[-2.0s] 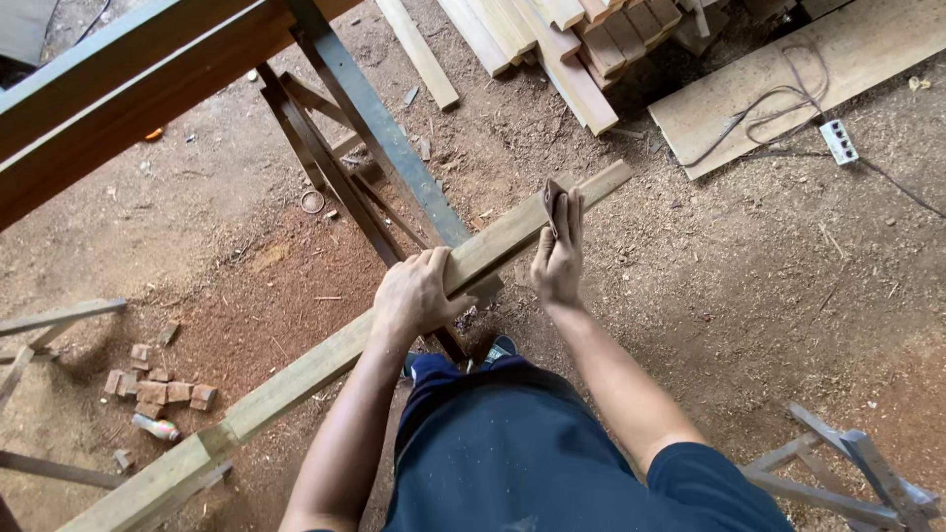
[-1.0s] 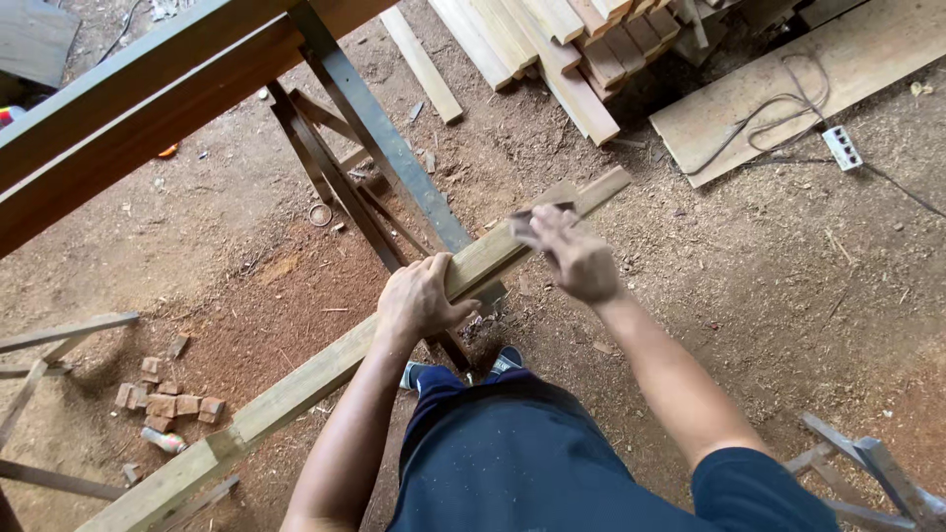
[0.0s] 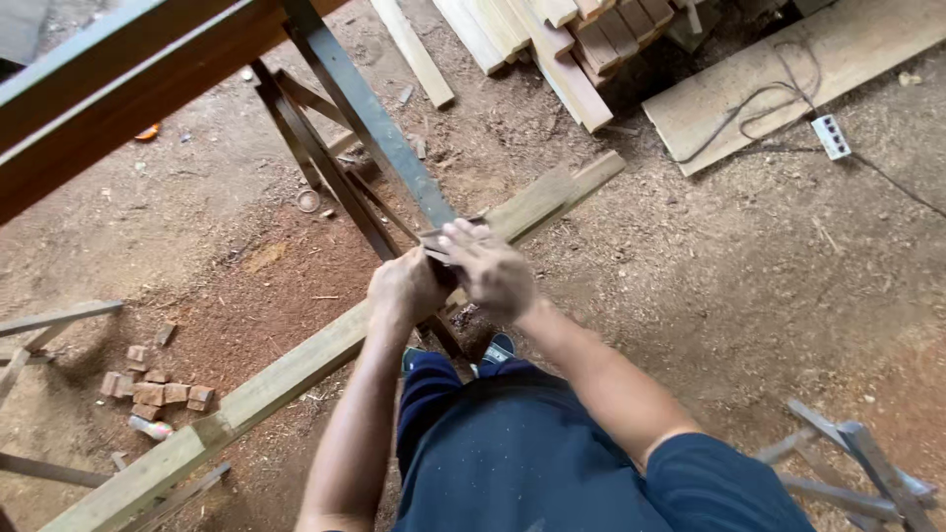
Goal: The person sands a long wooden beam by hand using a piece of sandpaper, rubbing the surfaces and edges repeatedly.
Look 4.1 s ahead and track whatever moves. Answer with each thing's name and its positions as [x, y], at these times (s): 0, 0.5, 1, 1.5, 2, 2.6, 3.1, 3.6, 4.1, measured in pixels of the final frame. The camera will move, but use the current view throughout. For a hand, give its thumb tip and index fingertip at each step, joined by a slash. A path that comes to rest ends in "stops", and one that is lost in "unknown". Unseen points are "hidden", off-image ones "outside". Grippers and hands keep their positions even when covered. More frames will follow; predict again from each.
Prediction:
folded brown sandpaper: [443, 245] [527, 200] [430, 276] [347, 330] [375, 285] [240, 372] [238, 419] [207, 396] [247, 391]
left hand: [453, 267]/[434, 265] [464, 278]/[426, 239] [378, 349]/[333, 302] [352, 331]/[318, 296] [242, 456]/[180, 410] [227, 423]/[187, 426] [230, 429]/[185, 428] [213, 426]/[185, 421] [241, 447]/[180, 397]
right hand: [463, 232]/[447, 226] [534, 208]/[524, 188] [450, 272]/[423, 273] [360, 337]/[350, 313] [366, 299]/[354, 270] [248, 384]/[234, 364] [254, 404]/[229, 396] [227, 403]/[208, 379] [255, 407]/[241, 383]

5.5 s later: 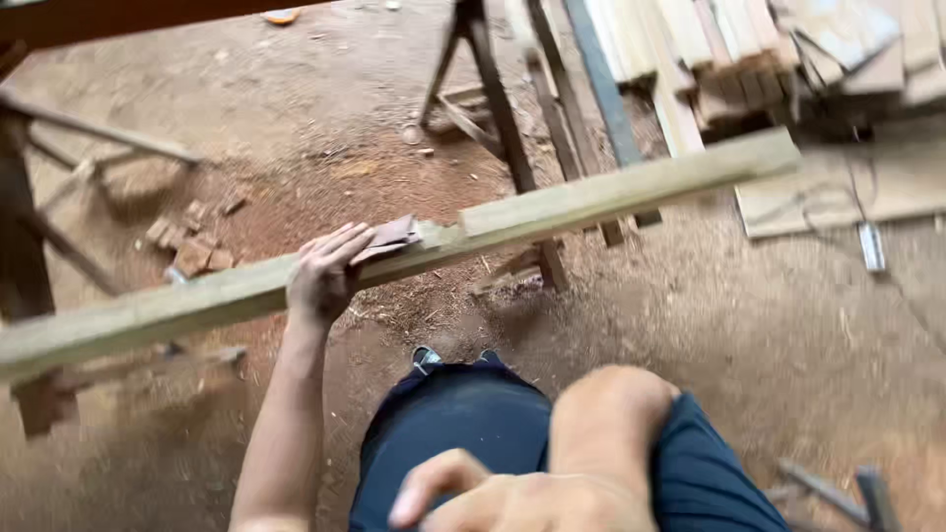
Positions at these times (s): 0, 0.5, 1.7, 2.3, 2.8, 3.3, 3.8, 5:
folded brown sandpaper: [387, 236] [309, 263] [198, 295] [259, 281] [262, 296] [287, 305] [383, 228] [439, 262]
left hand: [352, 250]/[366, 234] [294, 286]/[308, 265] [176, 327]/[199, 288] [225, 314]/[241, 283] [231, 321]/[246, 286] [312, 320]/[300, 288] [235, 313]/[193, 293] [318, 290]/[289, 300]
right hand: outside [383, 219]/[388, 190] [327, 260]/[327, 234] [279, 320]/[288, 254] [291, 335]/[251, 250] [260, 324]/[249, 255] [358, 230]/[372, 194] [429, 237]/[446, 208]

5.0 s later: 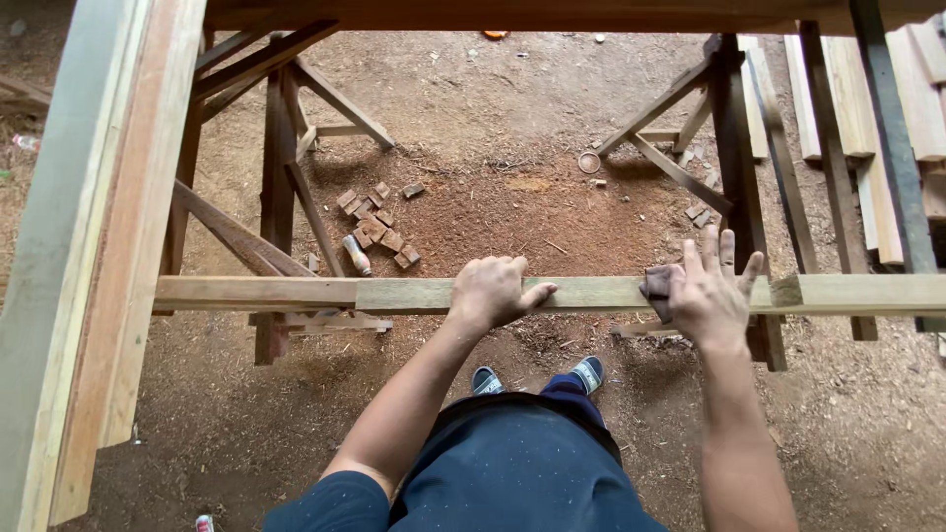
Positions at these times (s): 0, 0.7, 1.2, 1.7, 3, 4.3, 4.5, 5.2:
folded brown sandpaper: [661, 290] [599, 257] [653, 265] [694, 273] [752, 265] [733, 284] [743, 268] [755, 314]
left hand: [554, 287]/[513, 287] [552, 319]/[527, 268] [544, 328]/[518, 282] [584, 329]/[558, 279] [704, 283]/[706, 248] [716, 283]/[718, 257] stops
right hand: [663, 263]/[682, 237] [569, 289]/[593, 240] [614, 279]/[645, 233] [667, 266]/[721, 227] [749, 284]/[761, 256] [731, 319]/[736, 262] [734, 297]/[767, 240] [776, 340]/[772, 317]

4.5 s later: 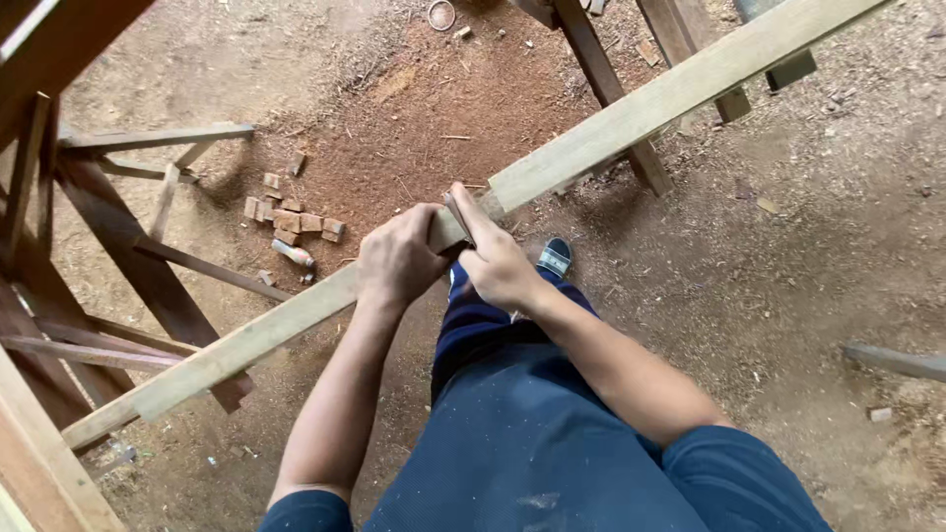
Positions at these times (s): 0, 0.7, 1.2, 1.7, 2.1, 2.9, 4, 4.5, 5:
folded brown sandpaper: [458, 216] [500, 253] [469, 213] [474, 197] [486, 204] [481, 192] [471, 206] [482, 259] [448, 207]
left hand: [460, 235]/[440, 210] [462, 241]/[434, 206] [455, 235]/[433, 203] [446, 235]/[427, 206] [445, 231]/[426, 206] [434, 225]/[422, 203] [437, 233]/[411, 210] stops
right hand: [472, 246]/[464, 173] [529, 272]/[521, 246] [488, 237]/[483, 190] [496, 234]/[474, 185] [493, 241]/[484, 183] [491, 245]/[484, 171] [481, 245]/[460, 178] [503, 265]/[486, 251] [461, 226]/[443, 196]

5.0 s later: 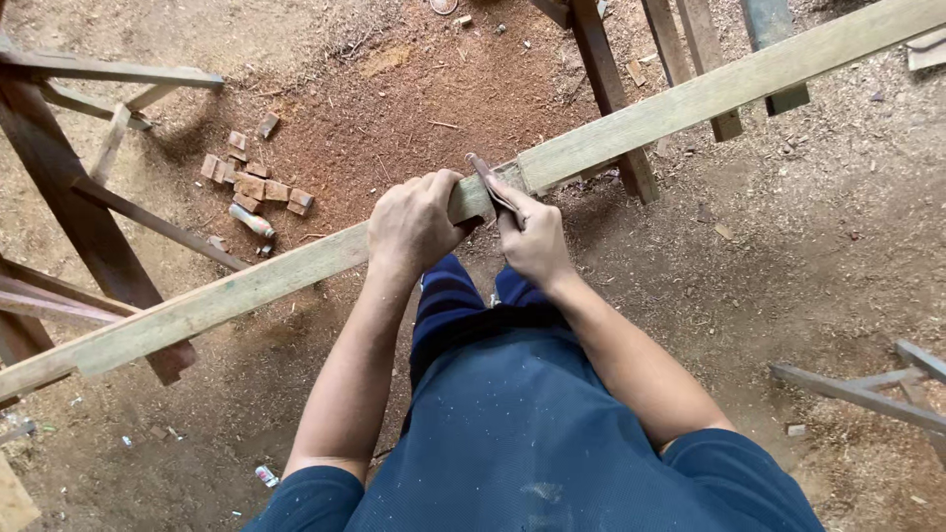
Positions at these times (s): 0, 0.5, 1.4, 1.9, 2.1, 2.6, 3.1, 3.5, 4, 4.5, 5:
folded brown sandpaper: [491, 186] [503, 225] [536, 172] [629, 124] [812, 50] [839, 48] outside outside outside outside [913, 11]
left hand: [473, 215]/[454, 186] [479, 223]/[453, 191] [473, 229]/[452, 186] [490, 234]/[456, 198] [514, 245]/[475, 176] [663, 176]/[632, 118] [650, 193]/[616, 149] [639, 197]/[617, 142] [735, 169]/[741, 67] [726, 162]/[750, 63] [789, 151]/[762, 54]
right hand: [500, 207]/[487, 175] [513, 252]/[516, 191] [574, 186]/[559, 155] [659, 142]/[647, 111] [806, 64]/[808, 43] [822, 81]/[816, 51] [916, 68]/[927, 35] outside [895, 67]/[914, 13] outside [856, 32]/outside

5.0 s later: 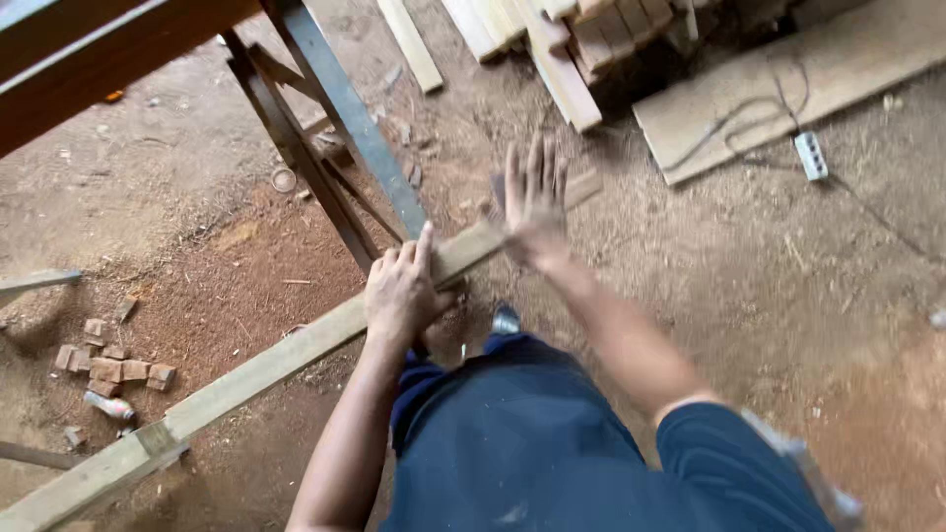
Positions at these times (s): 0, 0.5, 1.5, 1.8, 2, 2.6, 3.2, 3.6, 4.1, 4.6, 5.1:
folded brown sandpaper: [504, 192] [512, 193] [528, 195] [427, 285] [410, 297] [372, 316] [368, 326] [384, 310] [378, 346] [400, 346] [365, 355]
left hand: [465, 294]/[421, 226] [475, 268]/[448, 251] [433, 329]/[352, 279] [398, 347]/[360, 327] [371, 356]/[334, 316] [353, 351]/[322, 320] [341, 344]/[323, 340] [367, 371]/[318, 314] [402, 360]/[364, 317] [391, 355]/[390, 323] [355, 366]/[329, 338]
right hand: [474, 208]/[504, 149] [497, 204]/[527, 138] [505, 205]/[525, 156] [416, 297]/[424, 260] [404, 298]/[407, 280] [356, 313]/[372, 291] [359, 327]/[361, 300] [376, 306]/[375, 265] [381, 327]/[331, 292] [386, 283]/[389, 271] [381, 281]/[386, 268]

